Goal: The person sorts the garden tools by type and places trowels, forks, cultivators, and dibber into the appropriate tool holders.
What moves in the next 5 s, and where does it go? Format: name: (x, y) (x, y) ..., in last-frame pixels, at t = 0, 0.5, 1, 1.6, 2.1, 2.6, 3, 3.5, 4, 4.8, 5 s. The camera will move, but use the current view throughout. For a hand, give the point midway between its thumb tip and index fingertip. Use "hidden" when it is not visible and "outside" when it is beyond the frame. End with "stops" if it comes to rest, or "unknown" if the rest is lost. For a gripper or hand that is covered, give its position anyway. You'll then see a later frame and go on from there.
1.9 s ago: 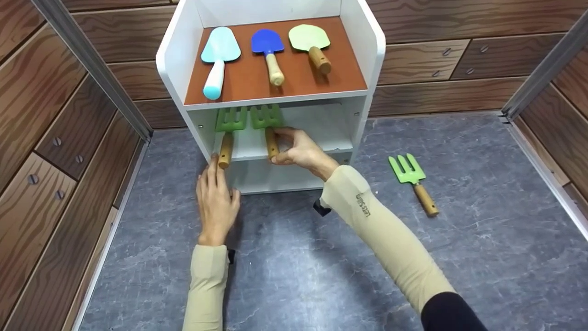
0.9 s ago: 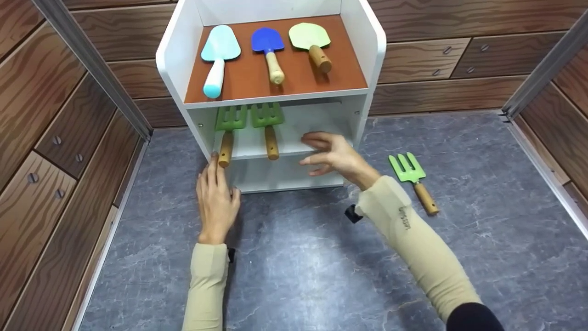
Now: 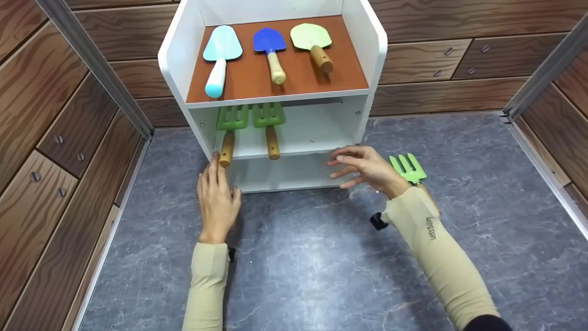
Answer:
right hand: (340, 160) (357, 165) (373, 165) (399, 170) (417, 169) (428, 172) (434, 179) (426, 192) (427, 192) (424, 190) (422, 191)

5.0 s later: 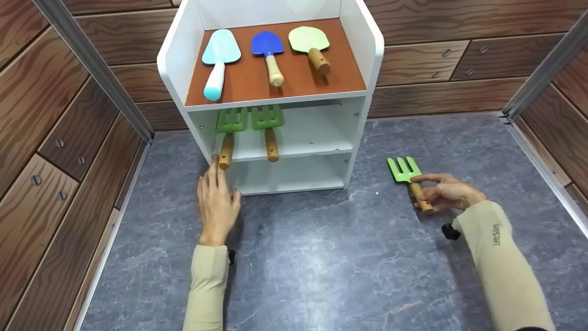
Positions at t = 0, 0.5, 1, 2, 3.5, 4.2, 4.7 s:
green garden fork with wooden handle: (413, 183) (408, 180) (403, 179) (395, 179) (381, 186) (371, 186) (361, 180)
right hand: (422, 192) (417, 192) (412, 194) (406, 195) (392, 202) (385, 200) (376, 195)

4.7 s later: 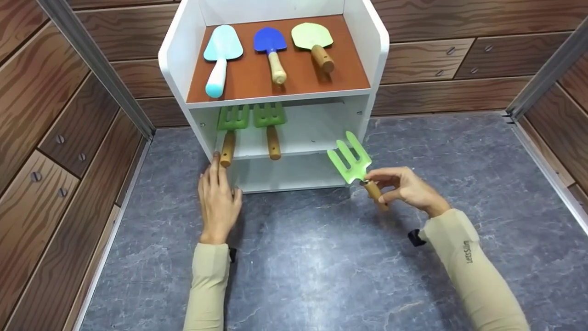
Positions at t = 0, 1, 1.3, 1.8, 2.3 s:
green garden fork with wooden handle: (363, 179) (343, 161) (340, 156) (332, 146) (325, 136)
right hand: (378, 194) (359, 178) (356, 174) (346, 164) (337, 151)

